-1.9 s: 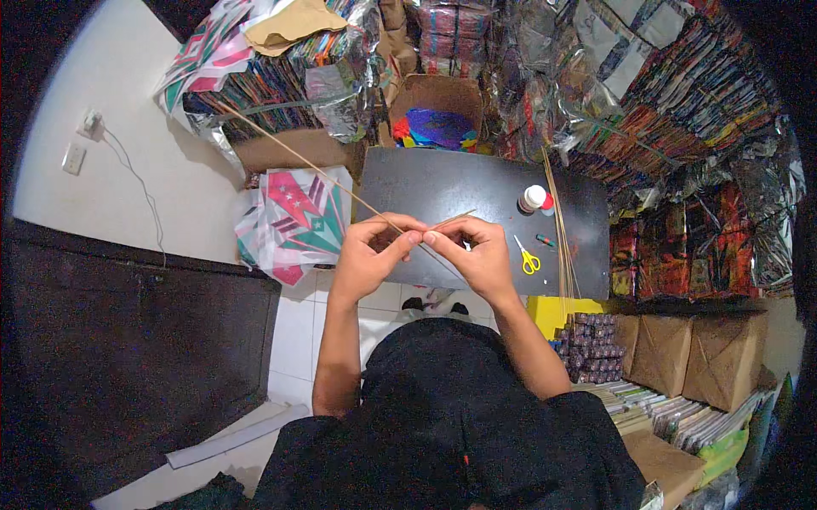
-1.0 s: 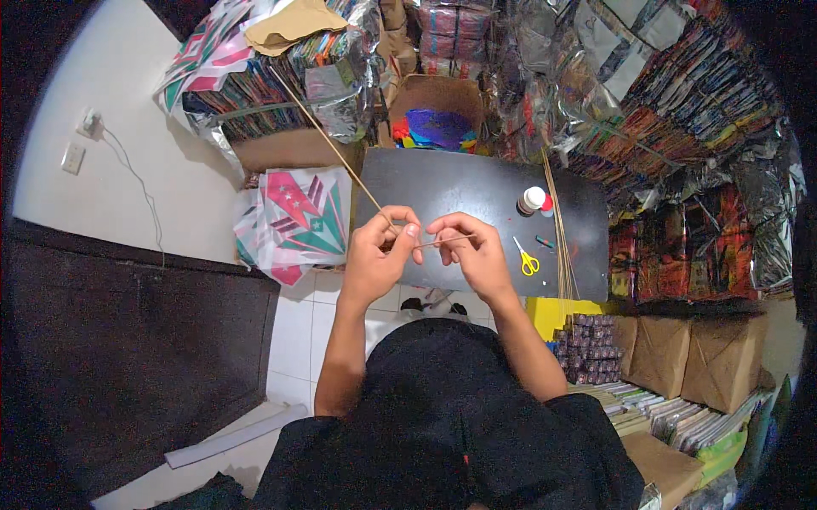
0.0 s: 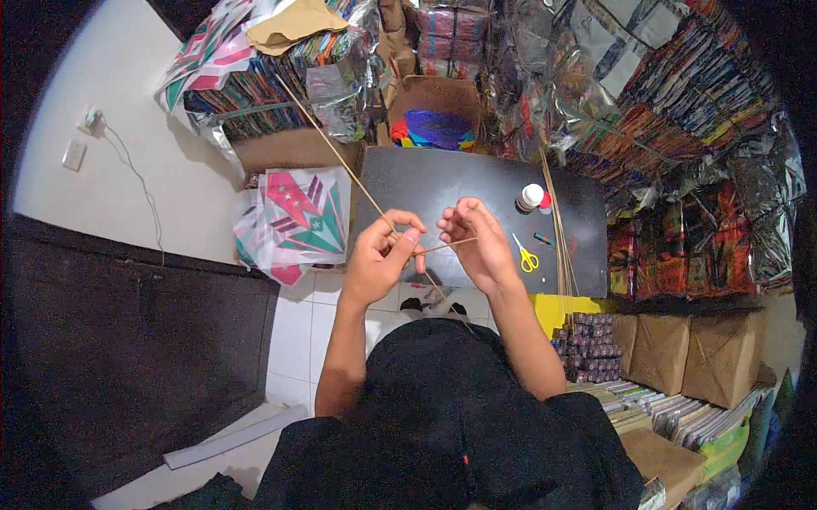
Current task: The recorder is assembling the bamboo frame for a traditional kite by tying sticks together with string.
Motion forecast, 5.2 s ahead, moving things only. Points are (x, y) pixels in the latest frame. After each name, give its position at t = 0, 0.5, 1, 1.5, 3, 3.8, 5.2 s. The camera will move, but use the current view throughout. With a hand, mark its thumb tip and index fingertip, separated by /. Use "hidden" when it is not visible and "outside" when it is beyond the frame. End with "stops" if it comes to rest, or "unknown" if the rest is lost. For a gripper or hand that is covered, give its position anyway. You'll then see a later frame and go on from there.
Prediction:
crossed bamboo kite frame: (408, 250) (403, 251) (405, 254) (380, 242) (442, 248) (438, 254) (440, 257)
left hand: (416, 233)/(420, 230) (405, 230)/(412, 230) (406, 232)/(412, 231) (384, 221)/(390, 221) (444, 229)/(450, 226) (438, 223)/(441, 237) (436, 259)/(437, 243)
right hand: (461, 205)/(459, 208) (484, 200)/(481, 198) (475, 200)/(484, 196) (490, 213)/(481, 204) (464, 252)/(451, 247) (460, 253)/(459, 249) (450, 262)/(444, 247)

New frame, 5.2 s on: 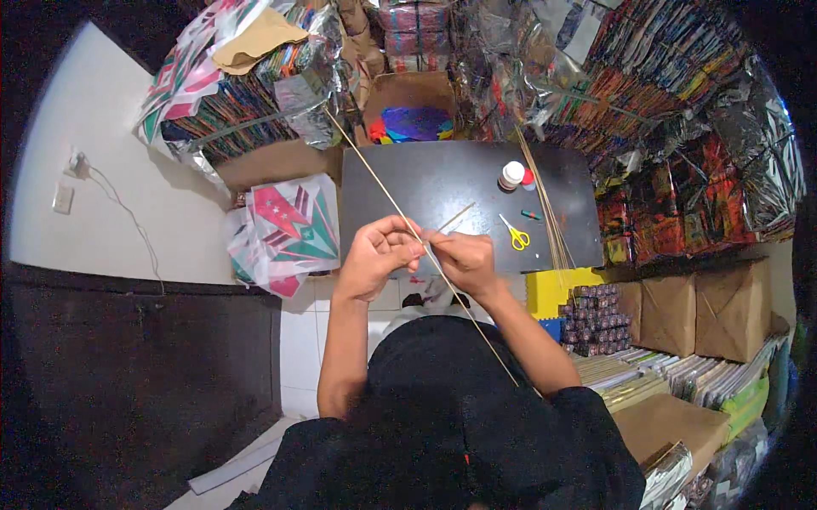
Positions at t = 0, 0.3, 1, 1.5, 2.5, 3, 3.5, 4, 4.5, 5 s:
crossed bamboo kite frame: (423, 244) (407, 237) (414, 231) (427, 222) (417, 179) (413, 173) (450, 199) (430, 197) (396, 169) (359, 140)
left hand: (417, 246)/(417, 230) (402, 233)/(406, 228) (411, 233)/(406, 226) (426, 229)/(422, 224) (412, 195)/(413, 195) (398, 188)/(399, 181) (429, 212)/(432, 204) (414, 211)/(414, 201) (388, 211)/(393, 207) (365, 172)/(369, 168)
right hand: (435, 248)/(426, 233) (427, 244)/(425, 254) (424, 236)/(420, 226) (424, 232)/(436, 234) (462, 194)/(471, 210) (484, 214)/(475, 211) (507, 209)/(494, 213) (494, 218)/(477, 221) (472, 198)/(457, 204) (447, 221)/(440, 223)

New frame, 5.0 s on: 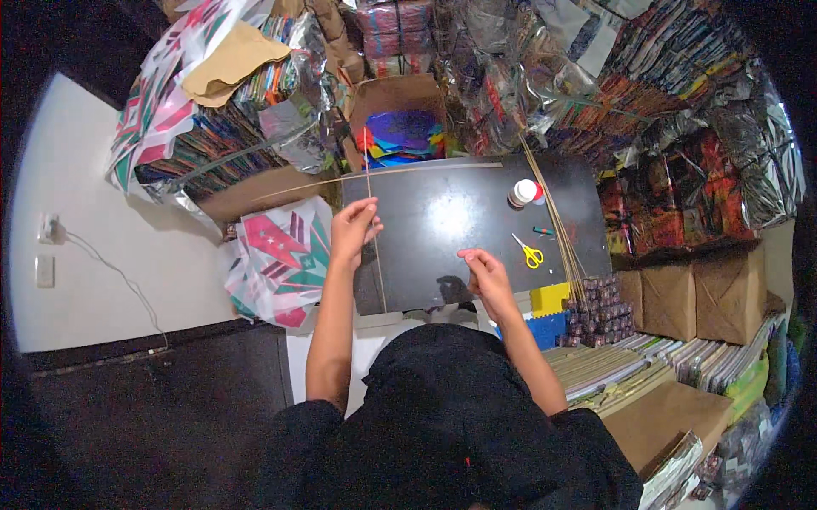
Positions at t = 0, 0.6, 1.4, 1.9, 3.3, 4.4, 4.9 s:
crossed bamboo kite frame: (369, 178) (399, 189) (410, 180) stops
left hand: (374, 207)/(376, 201) (405, 207)/(404, 206) (413, 240)/(406, 244) (414, 242)/(406, 240) (502, 243)/(504, 238) (457, 220)/(457, 215) (483, 235)/(481, 232)
right hand: (468, 256)/(460, 257) (481, 278)/(474, 276) (497, 279)/(492, 276) (518, 285)/(510, 277) (518, 271)/(509, 260) (572, 258)/(573, 254) (570, 251)/(572, 252)

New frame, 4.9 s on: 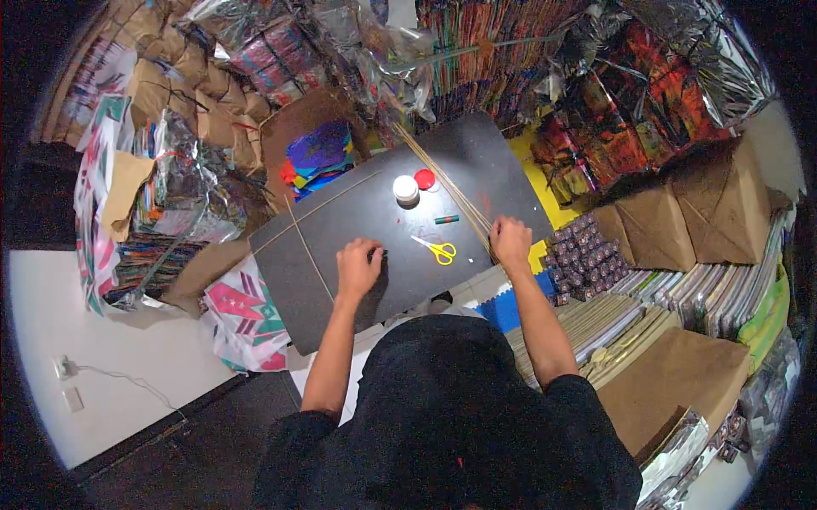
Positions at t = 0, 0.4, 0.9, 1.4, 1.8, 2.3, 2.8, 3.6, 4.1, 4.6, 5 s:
thin bamboo stick: hidden (452, 180) (434, 176) (358, 233) (315, 257) (277, 294) (254, 308) (246, 315) (239, 315) (374, 247) (409, 243)
left hand: (379, 251)/(378, 247) (396, 244)/(396, 239) (406, 216)/(409, 206) (332, 222)/(332, 206) (289, 252)/(284, 233) (241, 289)/(229, 268) (223, 310)/(207, 289) (188, 312)/(182, 298) (206, 285)/(201, 267) (376, 256)/(378, 243) (412, 251)/(415, 240)
right hand: (496, 226)/(500, 225) (502, 222)/(504, 221) (500, 243)/(503, 243) (457, 293)/(460, 288) (421, 314)/(421, 307) (386, 334)/(385, 329) (366, 341)/(362, 336) (372, 329)/(371, 323) (472, 276)/(472, 271) (516, 269)/(522, 258) (511, 282)/(516, 274)

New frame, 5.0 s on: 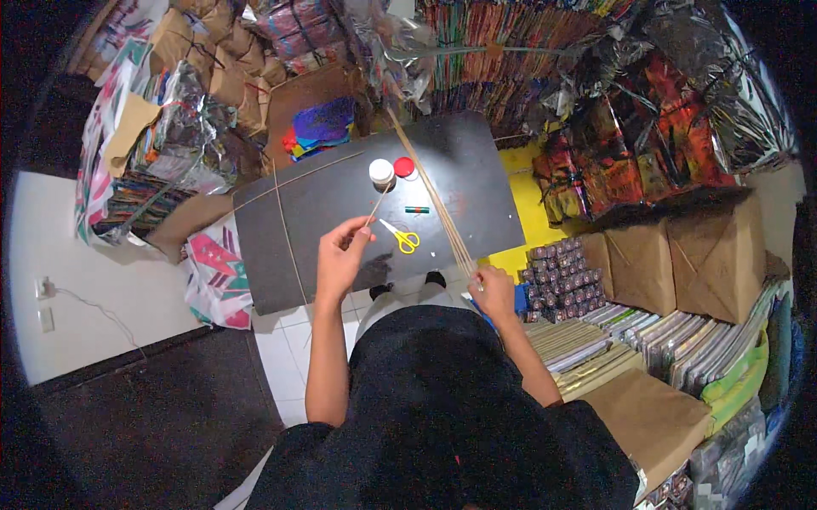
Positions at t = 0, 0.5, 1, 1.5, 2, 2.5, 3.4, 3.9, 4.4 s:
thin bamboo stick: (368, 222) (357, 237) (355, 238) (359, 231) hidden hidden (319, 208) (340, 217) (352, 225)
thin bamboo stick: hidden hidden (434, 201) (403, 184) (324, 217) (306, 229) (482, 180) (475, 180) (473, 180)
left hand: (368, 230)/(374, 221) (365, 238)/(373, 229) (356, 244)/(363, 238) (371, 227)/(373, 231) (318, 210)/(326, 206) (300, 227)/(310, 223) (317, 219)/(326, 217) (344, 223)/(351, 239) (356, 231)/(362, 245)
right hand: (472, 285)/(479, 278) (464, 284)/(474, 277) (470, 281)/(476, 279) (462, 287)/(467, 283) (448, 283)/(452, 278) (431, 283)/(433, 276) (503, 245)/(503, 245) (495, 251)/(502, 248) (465, 283)/(471, 271)

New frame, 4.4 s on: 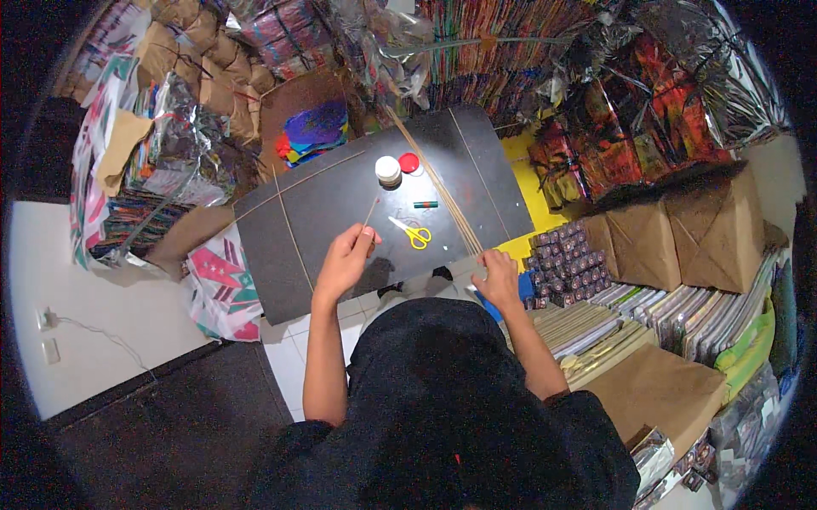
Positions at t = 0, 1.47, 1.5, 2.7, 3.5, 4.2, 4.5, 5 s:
thin bamboo stick: (365, 224) (358, 228) (358, 227) hidden (294, 228) (389, 185) (393, 178) (416, 177)
thin bamboo stick: (479, 170) (479, 170) (479, 170) (479, 170) (479, 170) (479, 170) (479, 170) (504, 164)
thin bamboo stick: hidden (438, 184) (436, 181) (333, 214) (444, 163) (465, 174) (464, 174) (522, 146)
left hand: (370, 230)/(376, 244) (364, 235)/(369, 249) (363, 235)/(369, 248) (355, 214)/(361, 206) (290, 204)/(298, 193) (380, 142)/(384, 129) (381, 134)/(387, 125) (401, 133)/(401, 126)
right hand: (478, 274)/(484, 261) (492, 263)/(494, 257) (492, 262)/(494, 256) (438, 262)/(433, 254) (491, 238)/(491, 237) (503, 232)/(508, 232) (507, 229)/(510, 230) (517, 232)/(517, 223)

